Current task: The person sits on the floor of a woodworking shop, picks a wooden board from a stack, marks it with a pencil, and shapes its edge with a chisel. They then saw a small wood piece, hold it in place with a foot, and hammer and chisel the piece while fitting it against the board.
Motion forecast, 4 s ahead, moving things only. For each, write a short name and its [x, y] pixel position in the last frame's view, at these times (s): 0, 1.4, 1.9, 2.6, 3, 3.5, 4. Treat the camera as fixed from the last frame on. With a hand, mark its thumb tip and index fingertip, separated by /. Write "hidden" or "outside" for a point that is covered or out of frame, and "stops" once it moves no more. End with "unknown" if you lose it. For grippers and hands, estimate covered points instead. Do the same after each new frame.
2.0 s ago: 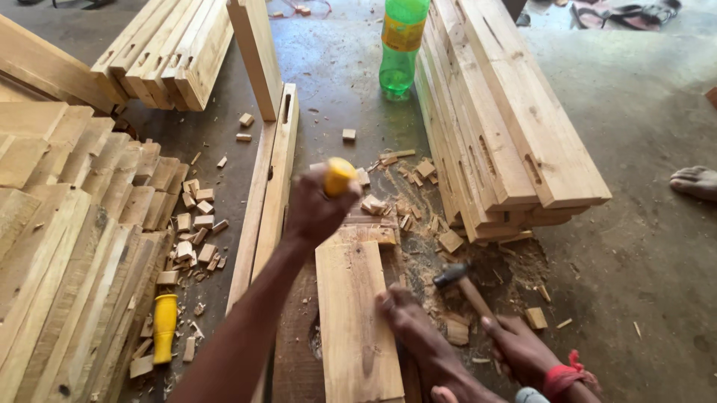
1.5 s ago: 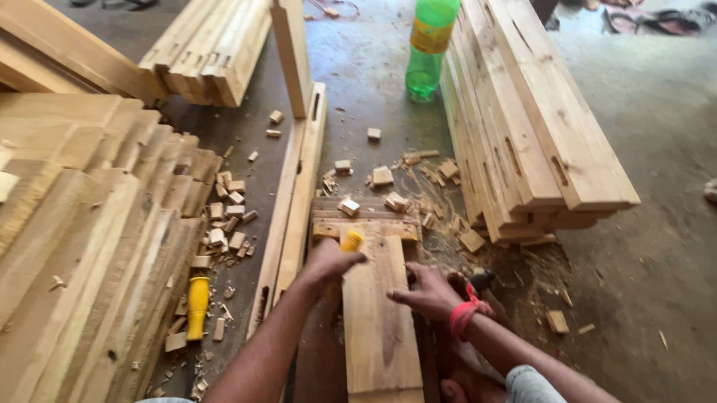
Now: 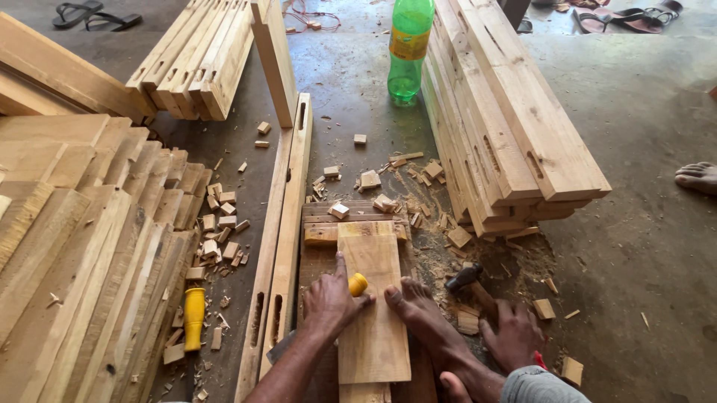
ball-peen hammer with wooden handle: [482, 298] [437, 148] [518, 152] [555, 128] [428, 182] [440, 200] [443, 200]
yellow-handled wide chisel: [350, 289] [391, 187] [366, 172] [384, 188] [385, 191] [353, 173] [390, 191]
left hand: [374, 297]/[338, 252] [407, 198]/[402, 202] [386, 175]/[385, 173] [406, 196]/[398, 198] [405, 200]/[396, 201] [375, 171]/[373, 172] [408, 200]/[402, 202]
right hand: [483, 324]/[499, 306] [473, 200]/[468, 195] [500, 229]/[501, 231] [525, 209]/[522, 209] [455, 240]/[468, 243] [463, 260]/[470, 266] [472, 259]/[480, 271]

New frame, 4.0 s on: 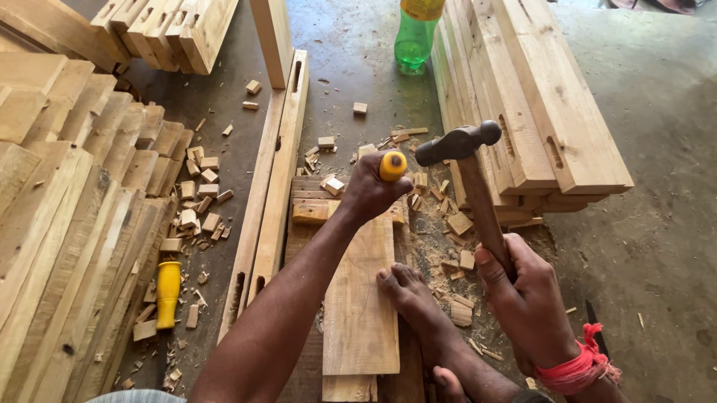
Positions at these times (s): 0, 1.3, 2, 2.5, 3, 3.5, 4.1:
ball-peen hammer with wooden handle: [478, 201] [456, 158] [481, 282] [439, 326] stops
yellow-handled wide chisel: [391, 169] [380, 166] [314, 146] [343, 244] [246, 188] [265, 232] [275, 222]
short wooden board with tenons: [361, 300] [361, 300] [361, 300] [357, 301] [306, 178] [376, 243] [393, 264]
left hand: [410, 180]/[403, 182] [402, 183]/[393, 185] [338, 149]/[331, 154] [352, 263]/[331, 253] [274, 216]/[272, 203] [277, 254]/[267, 236] [297, 239]/[285, 232]
right hand: [478, 253]/[485, 267] [444, 212]/[459, 220] [479, 306]/[485, 319] [369, 276]/[379, 250] [381, 198]/[391, 172] [365, 246]/[359, 230] [380, 255]/[377, 254]

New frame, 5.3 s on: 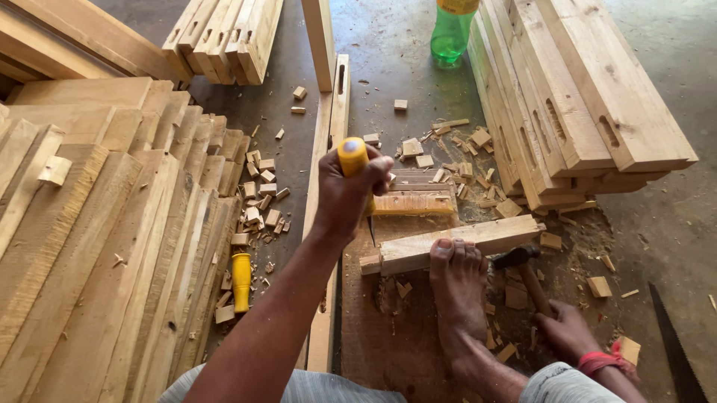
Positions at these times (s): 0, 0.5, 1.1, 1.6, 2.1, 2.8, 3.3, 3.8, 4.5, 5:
ball-peen hammer with wooden handle: [534, 289] [533, 292] [534, 293] [597, 261] [489, 162] [412, 198] [523, 268] [432, 296] [366, 228] [353, 238]
yellow-handled wide chisel: [354, 163] [354, 167] [362, 169] [373, 171] [380, 176] [396, 189] [395, 182] [384, 200] [384, 211] [387, 214]
left hand: [386, 160]/[380, 164] [389, 164]/[382, 169] [396, 164]/[388, 171] [405, 171]/[396, 178] [411, 176]/[403, 178] [424, 200]/[413, 204] [422, 195]/[413, 202] [411, 212]/[405, 213] [417, 222]/[406, 222] [421, 227]/[409, 231]
right hand: [538, 318]/[536, 314] [536, 319]/[533, 320] [535, 317]/[535, 313] [581, 281]/[586, 288] [511, 201]/[519, 199] [489, 221]/[529, 224] [518, 165]/[528, 168] [423, 229]/[435, 244] [495, 240]/[509, 243] [483, 245]/[499, 244]

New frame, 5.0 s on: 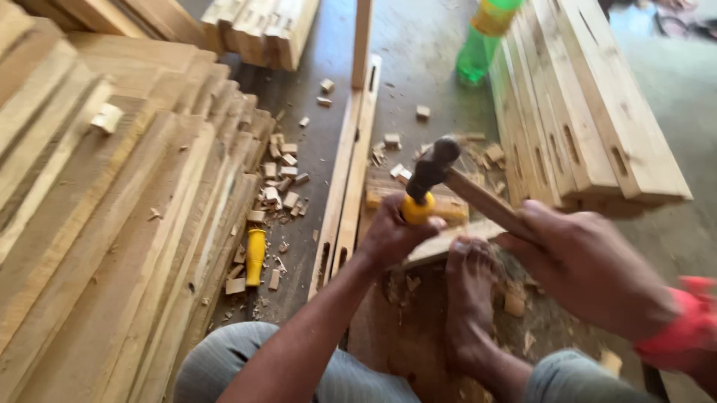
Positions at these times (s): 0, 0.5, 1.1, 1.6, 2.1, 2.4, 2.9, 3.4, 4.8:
ball-peen hammer with wooden handle: [478, 198] [463, 197] [534, 224] [530, 312] [538, 325] [538, 325] [538, 325] [538, 325] [524, 329]
yellow-handled wide chisel: [416, 209] [417, 210] [372, 218] [419, 249] [425, 275] [408, 215] [316, 174] [382, 174] [386, 175]
short wooden board with tenons: [450, 242] [450, 242] [450, 242] [450, 242] [462, 226] [511, 141] [459, 247] [457, 244] [443, 250]
left hand: [447, 225]/[435, 228] [442, 224]/[438, 217] [373, 241]/[372, 224] [418, 278]/[410, 264] [416, 297]/[409, 285] [421, 238]/[416, 229] [345, 181]/[336, 179] [411, 181]/[406, 180] [415, 179]/[406, 178]
right hand: [510, 246]/[523, 247] [488, 233]/[513, 238] [542, 262]/[549, 275] [525, 307]/[536, 322] [474, 200]/[473, 219] [525, 165]/[539, 137] [436, 247]/[435, 237] [430, 267]/[431, 227] [524, 315]/[521, 324]

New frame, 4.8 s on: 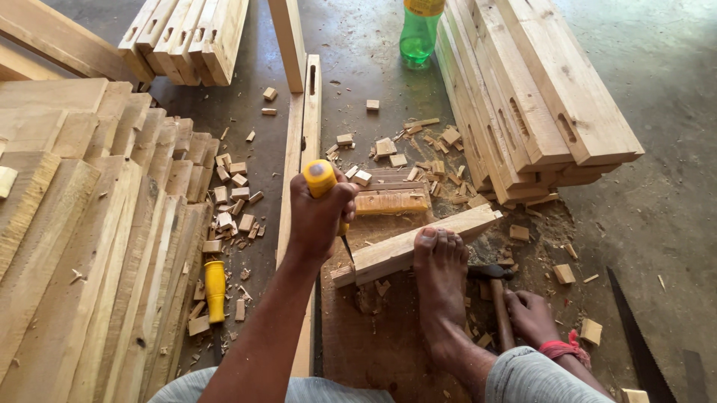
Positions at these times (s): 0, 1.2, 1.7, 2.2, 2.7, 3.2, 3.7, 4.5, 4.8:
ball-peen hammer with wooden handle: [501, 311] [278, 255] [263, 277] [243, 284] [237, 297] [229, 318] [518, 288] [429, 225] [176, 311]
yellow-handled wide chisel: [324, 186] [362, 210] [375, 218] [373, 221] [379, 221] [377, 219] [337, 200] [378, 204] [380, 217]
left hand: [354, 184]/[345, 185] [375, 215]/[368, 219] [380, 228]/[377, 216] [379, 230]/[370, 232] [388, 244]/[377, 245] [387, 240]/[380, 241] [330, 227]/[316, 218] [377, 227]/[374, 223] [379, 235]/[375, 229]
right hand: [506, 292]/[506, 300] [417, 222]/[399, 191] [404, 230]/[419, 231] [408, 238]/[417, 234] [410, 242]/[421, 233] [407, 238]/[415, 227] [533, 284]/[536, 283] [480, 211]/[488, 205] [389, 225]/[383, 213]

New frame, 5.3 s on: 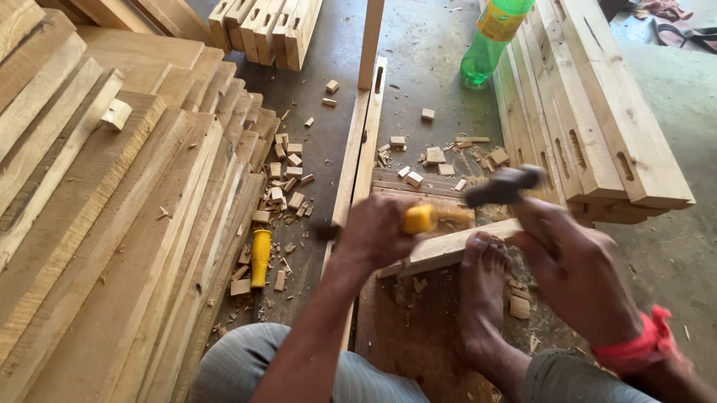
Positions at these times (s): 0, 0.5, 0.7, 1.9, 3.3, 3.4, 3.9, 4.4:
ball-peen hammer with wooden handle: [531, 222] [543, 315] hidden hidden hidden hidden [708, 248] [447, 258]
yellow-handled wide chisel: [412, 221] [497, 288] [527, 318] hidden [566, 310] [566, 310] [566, 310] hidden
short wooden board with tenons: [454, 247] [454, 247] [454, 247] [514, 289] [310, 266] [335, 275] [326, 313] [362, 312]
left hand: [422, 226]/[422, 211] [516, 322]/[544, 275] [561, 347]/[611, 332] [374, 225]/[376, 236] [259, 232]/[273, 206] [271, 236]/[282, 212] [314, 279]/[328, 257] [314, 245]/[379, 250]
right hand: [518, 236]/[523, 207] [531, 306]/[523, 292] [539, 277]/[515, 266] outside/[626, 196] [571, 322]/[580, 310] [570, 327]/[579, 313] [603, 298]/[634, 256] [446, 338]/[437, 282]

